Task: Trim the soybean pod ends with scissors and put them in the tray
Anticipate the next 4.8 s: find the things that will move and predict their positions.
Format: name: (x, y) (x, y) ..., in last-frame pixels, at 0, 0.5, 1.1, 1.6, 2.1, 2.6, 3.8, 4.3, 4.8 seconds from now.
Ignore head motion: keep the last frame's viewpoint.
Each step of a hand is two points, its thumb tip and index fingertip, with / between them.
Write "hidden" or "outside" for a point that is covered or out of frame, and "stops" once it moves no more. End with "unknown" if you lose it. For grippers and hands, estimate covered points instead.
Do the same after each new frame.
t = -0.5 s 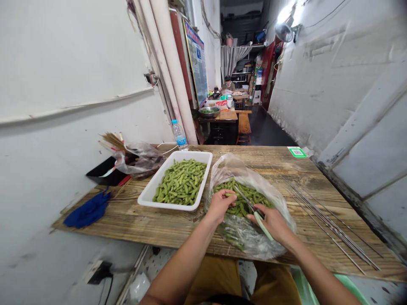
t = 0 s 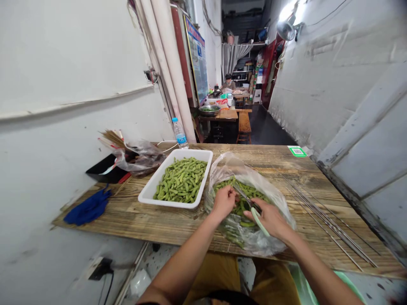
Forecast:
scissors with pale green handles: (252, 208) (263, 209) (258, 214) (257, 217) (270, 213) (298, 242) hidden (304, 208) (304, 208)
clear plastic bag of soybean pods: (247, 206) (247, 206) (247, 206) (247, 206) (247, 206) (248, 210) (241, 188) (245, 203) (249, 203)
small bunch of green soybean pods: (233, 191) (233, 196) (234, 202) (233, 203) (188, 175) hidden hidden hidden hidden
left hand: (234, 193)/(237, 194) (252, 229)/(250, 227) (240, 204)/(241, 201) (238, 202)/(239, 201) (196, 175)/(195, 170) (230, 241)/(233, 230) (239, 181)/(241, 182) (232, 239)/(231, 236) (255, 187)/(250, 183)
right hand: (246, 211)/(247, 203) (258, 210)/(259, 202) (253, 219)/(252, 207) (250, 220)/(250, 212) (260, 208)/(258, 199) (292, 239)/(295, 227) (274, 202)/(277, 210) (278, 239)/(272, 234) (277, 201)/(276, 202)

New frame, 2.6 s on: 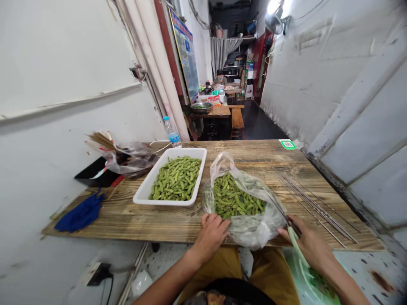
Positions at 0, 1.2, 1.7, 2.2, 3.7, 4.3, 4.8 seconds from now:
scissors with pale green handles: (290, 229) hidden (295, 198) (295, 198) (291, 201) (299, 198) (262, 206)
clear plastic bag of soybean pods: (243, 203) (234, 182) (239, 196) (244, 196) (240, 196) stops
left hand: (228, 233)/(230, 223) (233, 176)/(235, 177) (229, 231)/(228, 229) (249, 181)/(244, 178) (253, 209)/(255, 200) (249, 233)/(258, 228) (225, 196)/(227, 191)
right hand: (285, 226)/(287, 215) (267, 193)/(270, 201) (272, 228)/(266, 224) (270, 192)/(269, 194) (293, 199)/(294, 196) (302, 194)/(295, 198) (260, 211)/(252, 201)

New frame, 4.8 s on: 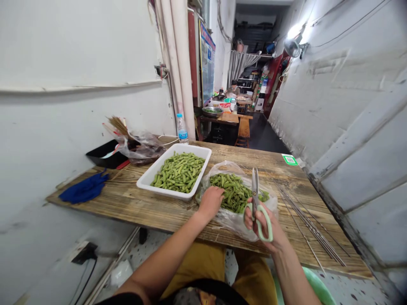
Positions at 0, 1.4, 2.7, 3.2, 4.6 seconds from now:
scissors with pale green handles: (257, 208) (246, 229) (249, 228) (245, 228) (245, 226)
small bunch of green soybean pods: hidden (232, 199) (217, 186) (223, 192) (230, 196)
left hand: (222, 196)/(225, 193) (236, 195)/(233, 197) (219, 189)/(222, 187) (225, 194)/(227, 195) (238, 196)/(235, 199)
right hand: (255, 212)/(249, 202) (236, 224)/(237, 226) (243, 224)/(239, 224) (239, 222)/(238, 230) (238, 221)/(236, 229)

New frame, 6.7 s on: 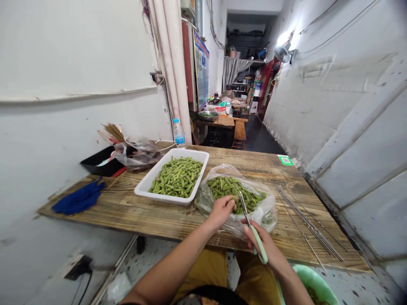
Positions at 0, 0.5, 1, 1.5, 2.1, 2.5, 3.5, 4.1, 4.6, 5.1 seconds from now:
small bunch of green soybean pods: (233, 201) (234, 206) (227, 192) (228, 195) (229, 199) (233, 202) (231, 203) (232, 202) (193, 165) hidden
left hand: (236, 201)/(237, 205) (238, 207)/(237, 215) (228, 193)/(226, 195) (231, 205)/(230, 204) (231, 200)/(231, 199) (236, 204)/(236, 201) (237, 203)/(234, 208) (239, 199)/(231, 201) (195, 165)/(196, 163) (238, 212)/(239, 213)
right hand: (243, 226)/(240, 224) (242, 228)/(240, 227) (246, 224)/(242, 225) (242, 227)/(242, 235) (240, 228)/(243, 237) (240, 226)/(242, 234) (239, 228)/(243, 237) (240, 225)/(240, 234) (245, 226)/(244, 230) (249, 223)/(249, 233)

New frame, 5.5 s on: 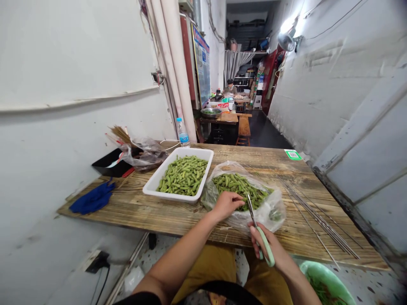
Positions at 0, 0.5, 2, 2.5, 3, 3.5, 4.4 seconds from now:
left hand: (244, 202)/(245, 201) (246, 205)/(246, 204) (233, 180)/(235, 176) (237, 183)/(237, 185) (247, 195)/(246, 200) (248, 204)/(246, 208) (250, 195)/(242, 196)
right hand: (249, 227)/(247, 228) (249, 227)/(247, 227) (253, 223)/(249, 228) (252, 224)/(249, 226) (251, 221)/(248, 219) (246, 225)/(251, 233) (255, 220)/(249, 223)

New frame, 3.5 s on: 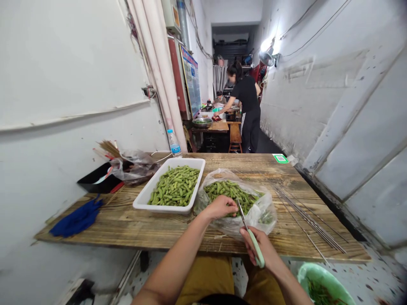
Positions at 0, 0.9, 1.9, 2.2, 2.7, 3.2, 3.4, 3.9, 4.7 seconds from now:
small bunch of green soybean pods: (234, 206) (232, 204) (238, 208) (236, 205) (188, 177) hidden hidden hidden hidden
left hand: (239, 209)/(237, 214) (239, 199)/(233, 201) (242, 207)/(241, 205) (238, 204)/(238, 203) (193, 176)/(194, 173) (228, 203)/(226, 202) (232, 205)/(233, 203) (236, 209)/(238, 208) (236, 205)/(235, 205)
right hand: (238, 230)/(243, 238) (246, 225)/(241, 228) (244, 226)/(244, 236) (242, 228)/(244, 237) (247, 225)/(247, 234) (243, 231)/(242, 235) (243, 231)/(241, 235) (244, 228)/(241, 235) (244, 229)/(241, 230)

